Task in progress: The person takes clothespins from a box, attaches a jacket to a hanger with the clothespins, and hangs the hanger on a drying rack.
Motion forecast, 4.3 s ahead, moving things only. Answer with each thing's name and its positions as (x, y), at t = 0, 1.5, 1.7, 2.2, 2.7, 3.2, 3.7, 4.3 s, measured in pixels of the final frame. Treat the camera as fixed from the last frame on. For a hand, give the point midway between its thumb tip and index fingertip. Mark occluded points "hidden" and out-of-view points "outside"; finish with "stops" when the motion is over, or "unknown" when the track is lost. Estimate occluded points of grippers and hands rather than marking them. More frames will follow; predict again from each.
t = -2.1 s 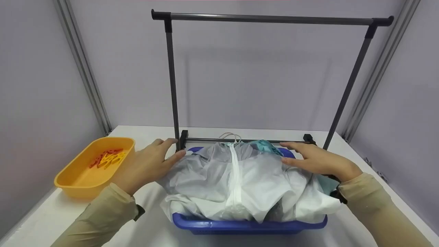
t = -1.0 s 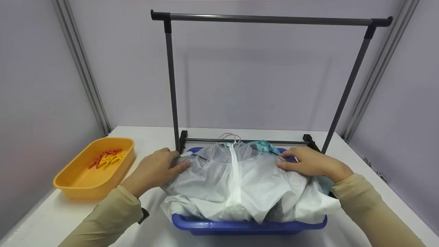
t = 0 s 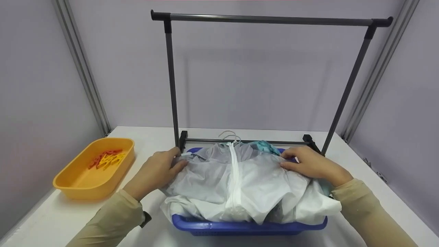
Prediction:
grey and white zip jacket: (240, 183) (241, 177) (241, 176) (242, 175) stops
pink hanger: (235, 137) (245, 119) (245, 119) (249, 111) (255, 107) (262, 105) stops
left hand: (181, 163) (182, 154) (182, 153) (183, 151) (183, 150) (182, 150) (184, 149) (179, 146)
right hand: (279, 164) (287, 158) (286, 159) (290, 158) (294, 156) (300, 154) stops

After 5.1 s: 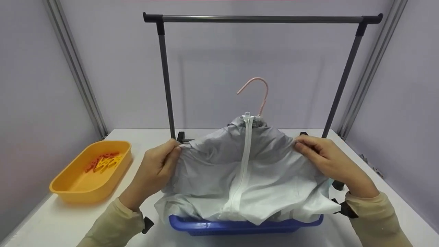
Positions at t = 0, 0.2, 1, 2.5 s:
pink hanger: (263, 104) (261, 107) (256, 111) (255, 113)
left hand: (179, 152) (184, 155) (188, 161) (185, 155)

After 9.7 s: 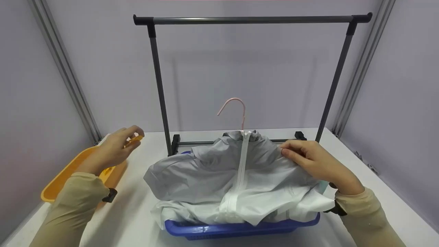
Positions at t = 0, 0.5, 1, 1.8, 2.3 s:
yellow clothespin: (135, 139) (152, 138) (163, 137) (174, 143) (183, 143)
left hand: (140, 141) (155, 141) (161, 139) (173, 145) (180, 147)

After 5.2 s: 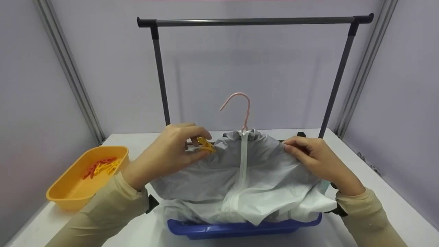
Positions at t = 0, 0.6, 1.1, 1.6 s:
left hand: (207, 149) (200, 147) (184, 152) (168, 144)

